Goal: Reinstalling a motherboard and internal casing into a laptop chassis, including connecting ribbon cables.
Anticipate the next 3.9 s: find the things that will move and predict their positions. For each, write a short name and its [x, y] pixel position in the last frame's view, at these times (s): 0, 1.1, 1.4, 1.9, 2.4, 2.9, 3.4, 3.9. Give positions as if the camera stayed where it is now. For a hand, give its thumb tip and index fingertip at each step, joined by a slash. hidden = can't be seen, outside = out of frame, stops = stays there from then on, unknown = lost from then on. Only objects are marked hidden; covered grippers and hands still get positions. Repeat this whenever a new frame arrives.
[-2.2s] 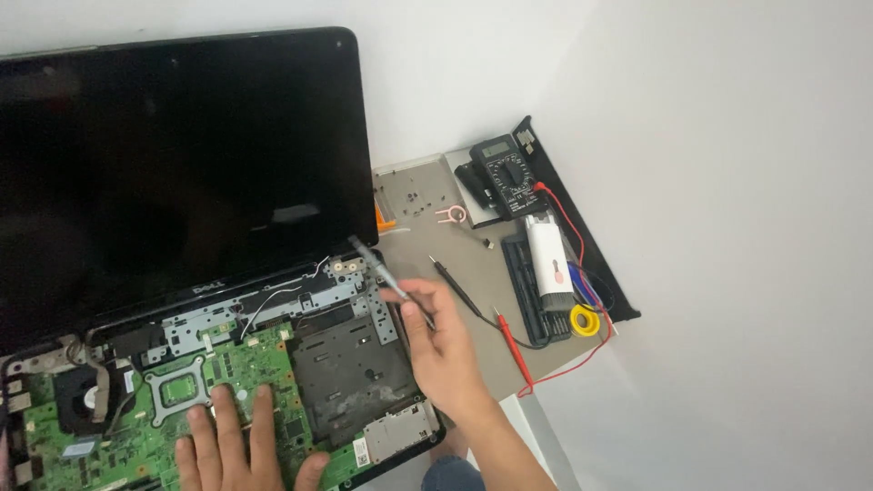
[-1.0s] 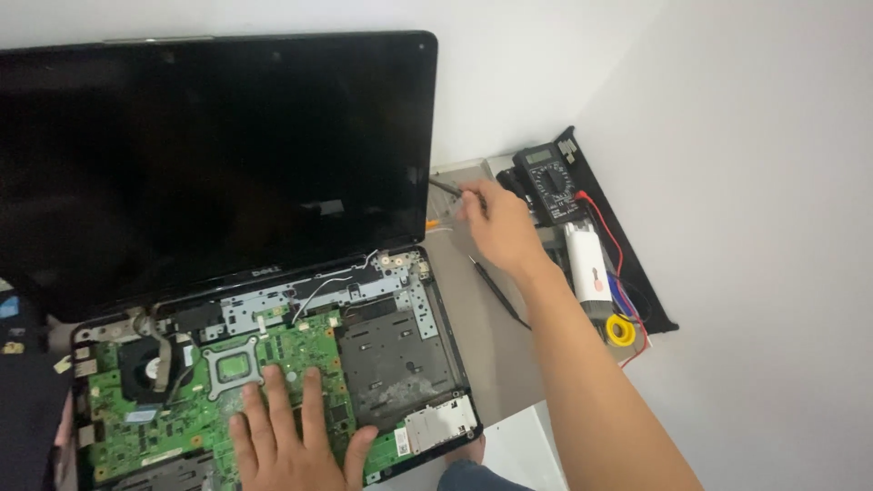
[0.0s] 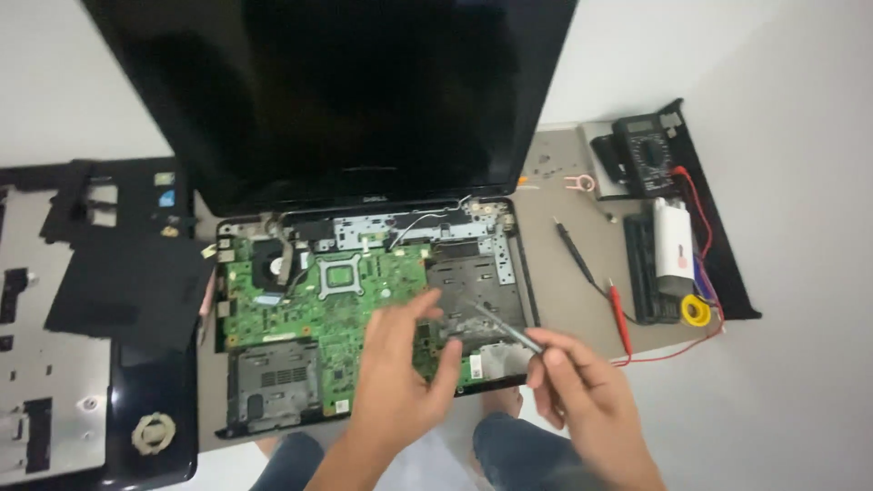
gray precision screwdriver: [518, 336] [501, 341] [499, 339] [491, 338] [496, 336] [507, 334] [548, 342] [510, 359]
tiny screw: [465, 297] [438, 316] [436, 316] [434, 316] [437, 317] [446, 310] [477, 319] [436, 359]
left hand: [456, 342]/[440, 292] [427, 313]/[432, 313] [424, 310]/[432, 311] [425, 308]/[428, 312] [428, 314]/[436, 315] [421, 308]/[435, 324] [440, 379]/[410, 383] [428, 373]/[411, 387]
right hand: [549, 354]/[526, 336] [526, 348]/[503, 338] [521, 346]/[498, 335] [506, 352]/[491, 336] [509, 347]/[497, 333] [522, 343]/[509, 329] [565, 336]/[547, 340] [523, 342]/[509, 367]

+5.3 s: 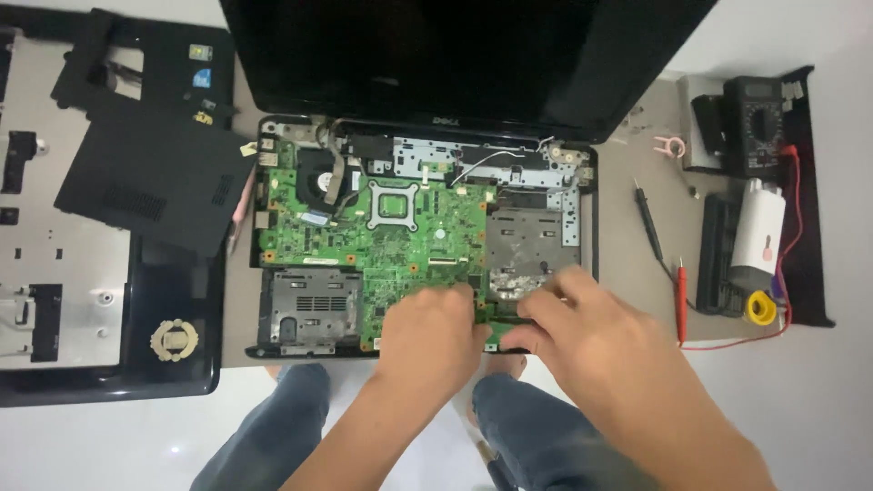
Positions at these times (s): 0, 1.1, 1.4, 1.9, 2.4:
gray precision screwdriver: [525, 322] [527, 336] [523, 336] [515, 322] [509, 330]
left hand: [473, 329]/[453, 333] [485, 338]/[461, 331] [491, 351]/[457, 333] stops
right hand: [548, 343]/[526, 346] [520, 359]/[505, 293] [520, 360]/[501, 298] [511, 337]/[511, 287] [513, 347]/[497, 307]

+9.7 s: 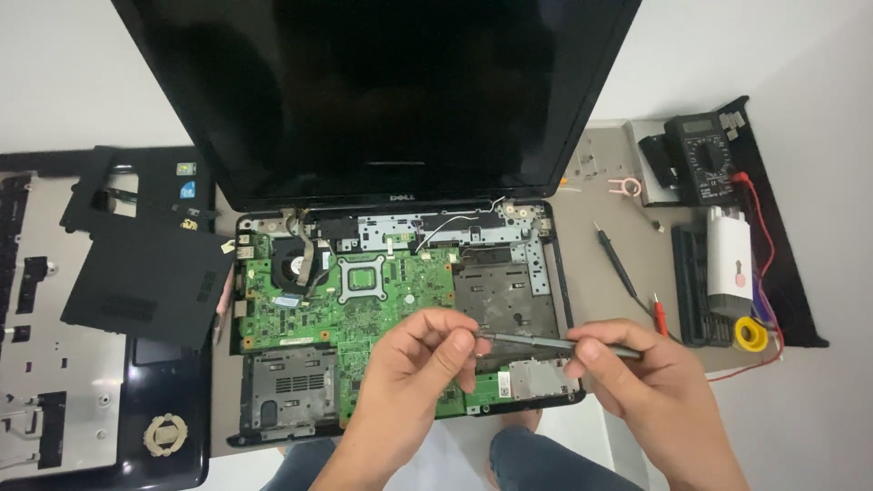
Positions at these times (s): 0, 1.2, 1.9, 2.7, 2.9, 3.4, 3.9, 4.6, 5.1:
gray precision screwdriver: [562, 344] [529, 336] [543, 335] [656, 390] [651, 388] [628, 382] [611, 385] [601, 394] [595, 390]
tiny screw: [479, 334] [452, 314] [464, 315] [575, 390] [577, 387] [564, 383] stops
left hand: [464, 335]/[477, 335] [439, 312]/[452, 318] [454, 316]/[467, 316] [534, 391]/[531, 397] [546, 395]/[528, 391] [537, 391]/[529, 387] [533, 390]/[529, 391] stops
right hand: [583, 344]/[566, 343] [551, 339]/[537, 331] [559, 340]/[552, 332] [660, 388]/[655, 392] [655, 392]/[649, 400] [642, 388]/[634, 398] [623, 397]/[619, 393] [610, 407]/[612, 400] [602, 396]/[595, 378]

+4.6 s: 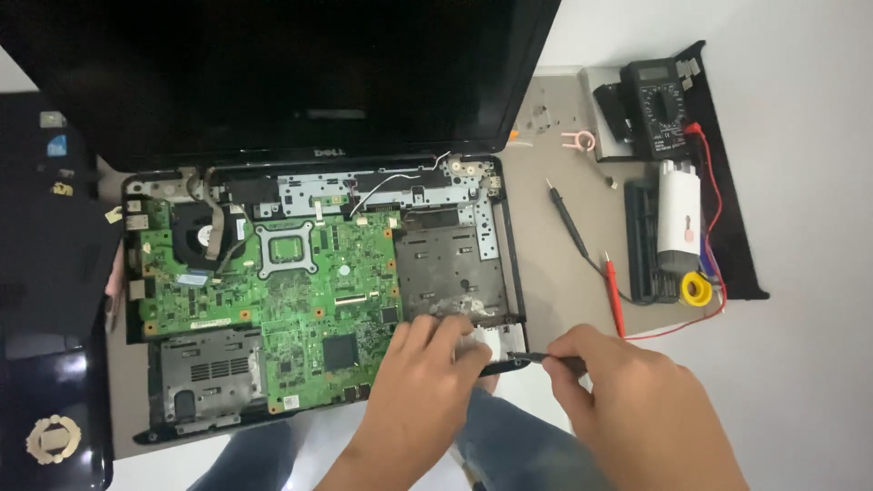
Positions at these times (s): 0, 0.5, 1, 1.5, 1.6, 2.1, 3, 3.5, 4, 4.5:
gray precision screwdriver: [551, 359] [545, 356] [551, 353] [544, 358] [546, 355] [547, 360] [550, 351] [547, 351] [553, 363] [688, 264]
left hand: [476, 364]/[477, 364] [477, 362]/[477, 366] [461, 361]/[474, 374] [466, 361]/[475, 365] [469, 360]/[481, 364] [466, 364]/[476, 366] [459, 364]/[477, 375] [470, 367]/[480, 362] [484, 370]/[488, 358] [458, 371]/[482, 359]
right hand: [560, 372]/[563, 364] [552, 361]/[545, 343] [550, 365]/[544, 335] [554, 380]/[528, 327] [558, 381]/[528, 329] [564, 382]/[551, 328] [558, 366]/[551, 325] [539, 357]/[552, 359] [545, 363]/[587, 389] [698, 281]/[685, 282]

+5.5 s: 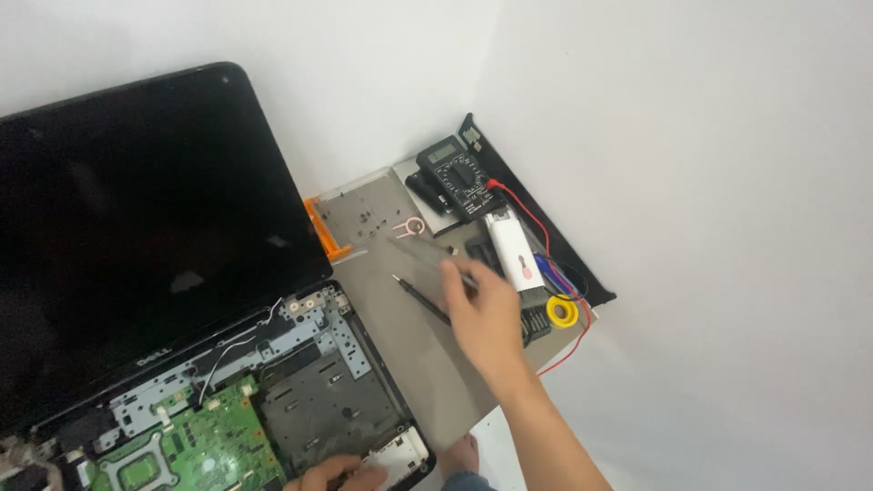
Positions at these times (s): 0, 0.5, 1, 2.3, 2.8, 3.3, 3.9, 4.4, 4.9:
gray precision screwdriver: [450, 266] [437, 245] [425, 229] [411, 388] [399, 438] [391, 429] [378, 428] [365, 436] [369, 436]
tiny screw: hidden hidden hidden [313, 405] [304, 486] [306, 470] [291, 461] [279, 457] [287, 456]
right hand: [447, 262]/[440, 273] [447, 255]/[441, 258] [423, 238]/[420, 228] [418, 383]/[416, 383] [411, 431]/[411, 430] [407, 420]/[406, 422] [388, 428]/[388, 423] [380, 444]/[380, 434] [381, 446]/[374, 432]

